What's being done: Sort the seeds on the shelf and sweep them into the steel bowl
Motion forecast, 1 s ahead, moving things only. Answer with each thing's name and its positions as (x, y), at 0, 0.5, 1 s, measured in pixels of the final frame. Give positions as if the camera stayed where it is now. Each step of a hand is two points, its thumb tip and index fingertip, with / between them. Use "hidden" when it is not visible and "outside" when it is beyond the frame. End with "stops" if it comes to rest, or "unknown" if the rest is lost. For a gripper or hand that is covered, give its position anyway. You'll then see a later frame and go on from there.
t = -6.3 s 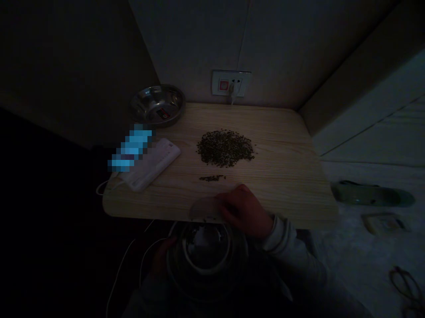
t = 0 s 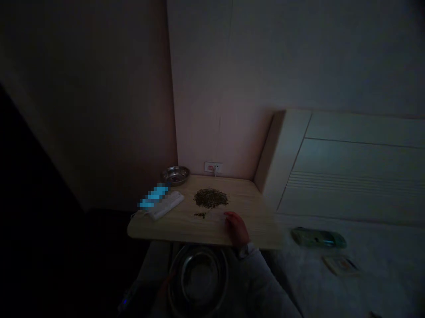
translucent plastic scraper: (215, 217) (220, 209) (240, 208)
right hand: (228, 216)/(224, 215) (228, 212)/(227, 211) (248, 213)/(246, 211)

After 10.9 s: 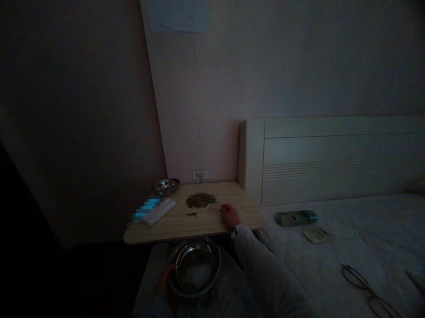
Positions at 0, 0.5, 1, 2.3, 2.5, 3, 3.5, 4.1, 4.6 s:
translucent plastic scraper: (214, 208) (213, 210) (213, 210) (202, 211) (202, 212) (201, 212) (200, 214) (198, 218) (197, 220)
large steel bowl: (194, 267) (193, 268) (193, 271) (195, 276) (195, 276) (196, 273) (195, 265) (195, 275) (195, 274)
right hand: (222, 209)/(219, 208) (222, 211)/(219, 211) (222, 210)/(220, 209) (210, 210)/(208, 210) (210, 211)/(207, 211) (209, 211)/(207, 211) (208, 213)/(206, 212) (207, 216)/(205, 215) (206, 218)/(204, 218)

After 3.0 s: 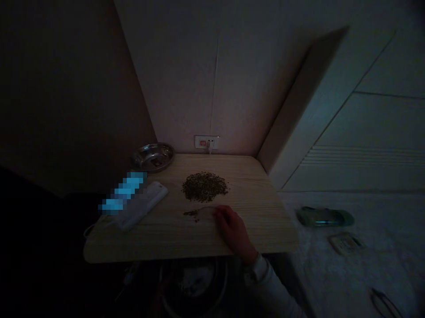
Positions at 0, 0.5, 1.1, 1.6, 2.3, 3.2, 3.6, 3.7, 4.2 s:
translucent plastic scraper: (207, 213) (205, 216) (201, 222) (199, 227) (195, 249) (204, 204) stops
left hand: (164, 269)/(172, 262) (168, 266)/(174, 257) (160, 278)/(163, 270) unknown
right hand: (219, 214)/(215, 211) (218, 217)/(214, 212) (215, 222)/(211, 217) (213, 225)/(210, 222) (209, 243)/(205, 240) (215, 205)/(212, 204) stops

